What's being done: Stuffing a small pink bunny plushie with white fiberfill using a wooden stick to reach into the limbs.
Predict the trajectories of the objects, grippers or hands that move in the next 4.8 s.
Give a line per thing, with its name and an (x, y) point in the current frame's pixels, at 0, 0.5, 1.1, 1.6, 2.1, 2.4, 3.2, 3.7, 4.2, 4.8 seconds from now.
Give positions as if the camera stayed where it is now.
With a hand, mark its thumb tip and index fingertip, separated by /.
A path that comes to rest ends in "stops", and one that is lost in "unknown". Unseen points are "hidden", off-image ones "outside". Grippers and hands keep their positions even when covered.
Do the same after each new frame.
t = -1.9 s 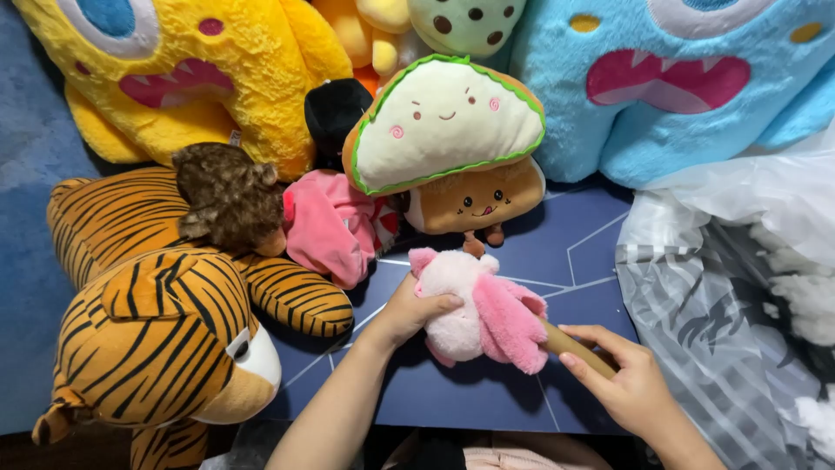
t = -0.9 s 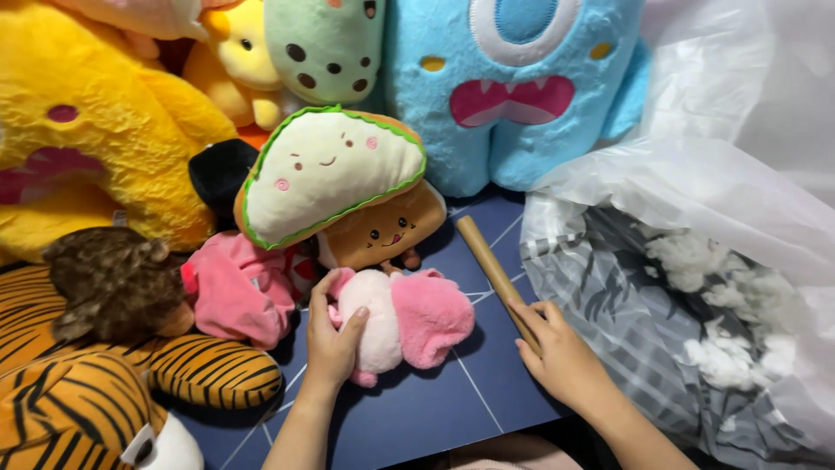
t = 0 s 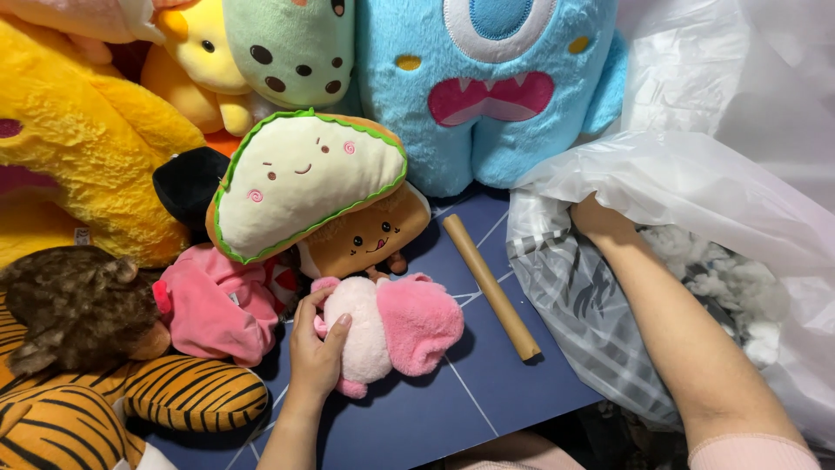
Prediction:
large heap of white fiberfill: hidden hidden hidden hidden (575, 206) (549, 225) (489, 226) stops
right hand: (572, 192)/(580, 175) (591, 215)/(600, 199) (607, 215)/(624, 197) (603, 215)/(631, 227) (576, 215)/(599, 211) (532, 257)/(551, 256) (639, 286)/(645, 241) (634, 229)/(632, 236) (582, 216)/(589, 218) (500, 231)/(481, 197)

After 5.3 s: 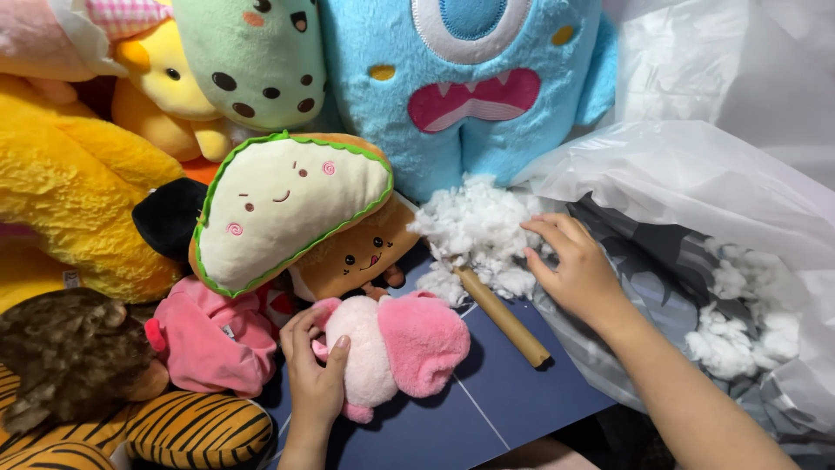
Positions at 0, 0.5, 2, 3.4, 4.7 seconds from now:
small pink bunny plushie: (391, 350) (391, 349) (391, 368) (369, 336) (360, 329)
small tuft of white fiberfill: hidden hidden (448, 344) (403, 321) hidden
left hand: (343, 339)/(325, 310) (337, 344)/(330, 320) (351, 357)/(328, 303) (354, 351)/(312, 310) (353, 335)/(286, 295)
right hand: (529, 251)/(524, 227) (489, 256)/(485, 214) (435, 360)/(419, 338) (396, 325)/(383, 317) (389, 372)/(373, 357)

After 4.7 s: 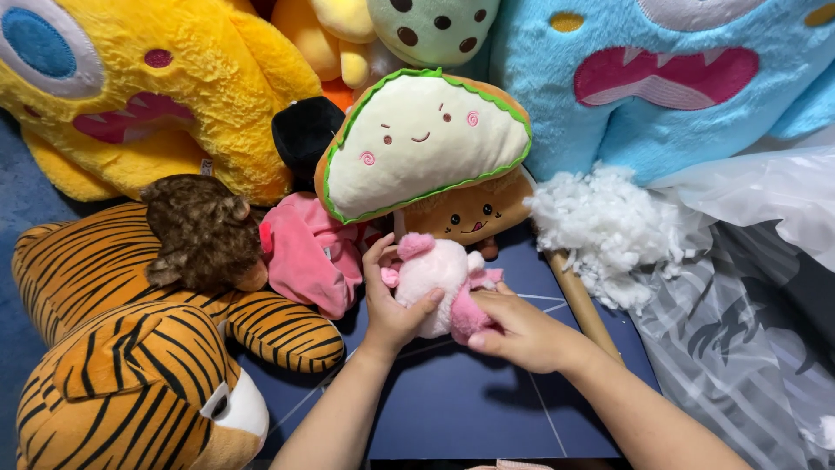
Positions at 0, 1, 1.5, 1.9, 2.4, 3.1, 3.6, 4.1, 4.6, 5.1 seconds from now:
small pink bunny plushie: (446, 289) (447, 302) (459, 284) (467, 293) (464, 295) (462, 320) (458, 311) (466, 333) (449, 321) (484, 315)
wooden stick: (578, 300) (578, 300) (578, 300) (578, 300) (619, 323) (540, 374) (531, 383) (557, 399) (539, 397) (552, 399)
left hand: (439, 292)/(385, 234) (441, 304)/(414, 253) (450, 306)/(432, 250) (434, 294)/(429, 248) (427, 289)/(423, 245) (454, 312)/(440, 258) (420, 288)/(427, 245) (449, 347)/(410, 368) (463, 381)/(437, 376) (468, 383)/(468, 332)
right hand: (466, 338)/(449, 319) (451, 360)/(444, 317) (468, 326)/(483, 319) (573, 330)/(589, 285) (667, 351)/(656, 318) (570, 384)/(561, 359) (552, 388)/(541, 367) (587, 408)/(570, 386) (562, 399)/(548, 380) (578, 411)/(565, 385)

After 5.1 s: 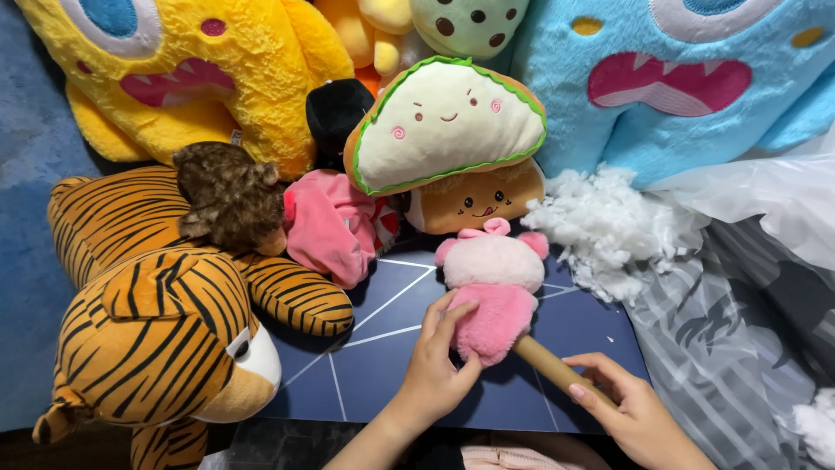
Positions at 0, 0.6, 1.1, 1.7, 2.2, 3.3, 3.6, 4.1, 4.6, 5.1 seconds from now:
small pink bunny plushie: (492, 290) (482, 283) (486, 287) (469, 272) (482, 284) (484, 300) (487, 307) (473, 305) (459, 296) (458, 300)
wooden stick: (552, 367) (534, 357) (538, 360) (549, 334) (547, 355) (583, 359) (661, 355) (572, 283) (586, 296) (586, 296)
clump of white fiberfill: hidden hidden hidden hidden hidden hidden hidden hidden (592, 270) (610, 276)
left hand: (472, 353)/(476, 304) (494, 351)/(441, 300) (484, 361)/(467, 361) (424, 285)/(427, 305) (503, 344)/(479, 350) (452, 290)/(437, 292) (467, 302)/(469, 235) (438, 301)/(442, 239) (430, 302)/(439, 240) (430, 299)/(445, 241)
right hand: (573, 389)/(561, 367) (549, 378)/(539, 361) (551, 375)/(541, 358) (587, 369)/(569, 349) (553, 367)/(542, 351) (593, 378)/(586, 354) (698, 395)/(686, 365) (588, 343)/(582, 311) (588, 287)/(601, 271) (641, 294)/(632, 284)

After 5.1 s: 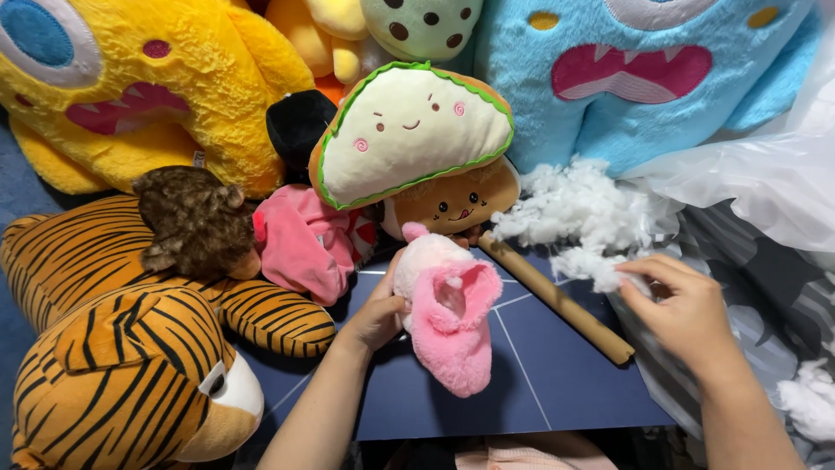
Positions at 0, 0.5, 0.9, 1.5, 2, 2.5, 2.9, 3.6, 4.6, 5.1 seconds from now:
small pink bunny plushie: (444, 305) (452, 307) (460, 312) (461, 297) (461, 303) (466, 299) (465, 321) (473, 308) (462, 315) (449, 299)
wooden stick: (556, 296) (556, 296) (556, 296) (556, 296) (556, 296) (556, 296) (556, 296) (556, 296) (561, 299) (606, 357)
clump of white fiberfill: (594, 268) (592, 287) (484, 330) (509, 301) hidden hidden hidden hidden hidden hidden
left hand: (414, 308)/(426, 246) (417, 310)/(422, 247) (433, 322)/(428, 245) (443, 320)/(431, 251) (443, 327)/(436, 255) (441, 301)/(427, 256) (455, 307)/(450, 271) (455, 303)/(448, 258) (518, 402)/(460, 379) (448, 362)/(418, 335)
right hand: (625, 283)/(616, 274) (627, 297)/(633, 284) (492, 341)/(490, 338) (498, 304)/(497, 295) (475, 346)/(466, 338) (506, 339)/(501, 331) (465, 390)/(484, 379) (470, 363)/(477, 363) (578, 330)/(591, 293) (661, 388)/(640, 355)

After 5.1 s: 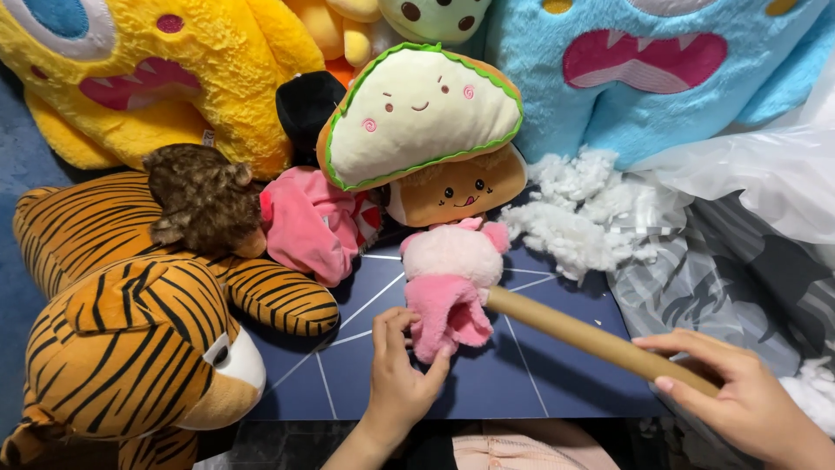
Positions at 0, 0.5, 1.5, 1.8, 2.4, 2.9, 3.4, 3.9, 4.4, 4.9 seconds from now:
small pink bunny plushie: (450, 285) (450, 279) (450, 283) (454, 283) (477, 292) (439, 290) (445, 293) (433, 292) (428, 286) (411, 280)
wooden stick: (604, 345) (527, 357) (527, 357) (556, 354) (544, 344) (594, 331) (555, 304) stops
clump of white fiberfill: hidden hidden hidden hidden hidden (562, 238) (562, 238) (552, 234) (537, 278) (463, 287)
left hand: (446, 347)/(418, 320) (433, 349)/(435, 340) (484, 360)/(477, 358) (435, 314)/(429, 318) (462, 281)/(452, 251) (406, 267)/(398, 243) (422, 275)/(406, 252) (498, 368)/(456, 338) (430, 336)/(420, 346) (454, 326)/(428, 316)
right hand: (658, 381)/(639, 348) (547, 377)/(533, 348) (518, 361)/(512, 344) (579, 375)/(569, 353) (535, 346)/(534, 328) (639, 361)/(633, 338) (594, 296)/(602, 250) (575, 255)/(563, 225) (558, 289)/(553, 261) (485, 303)/(456, 283)

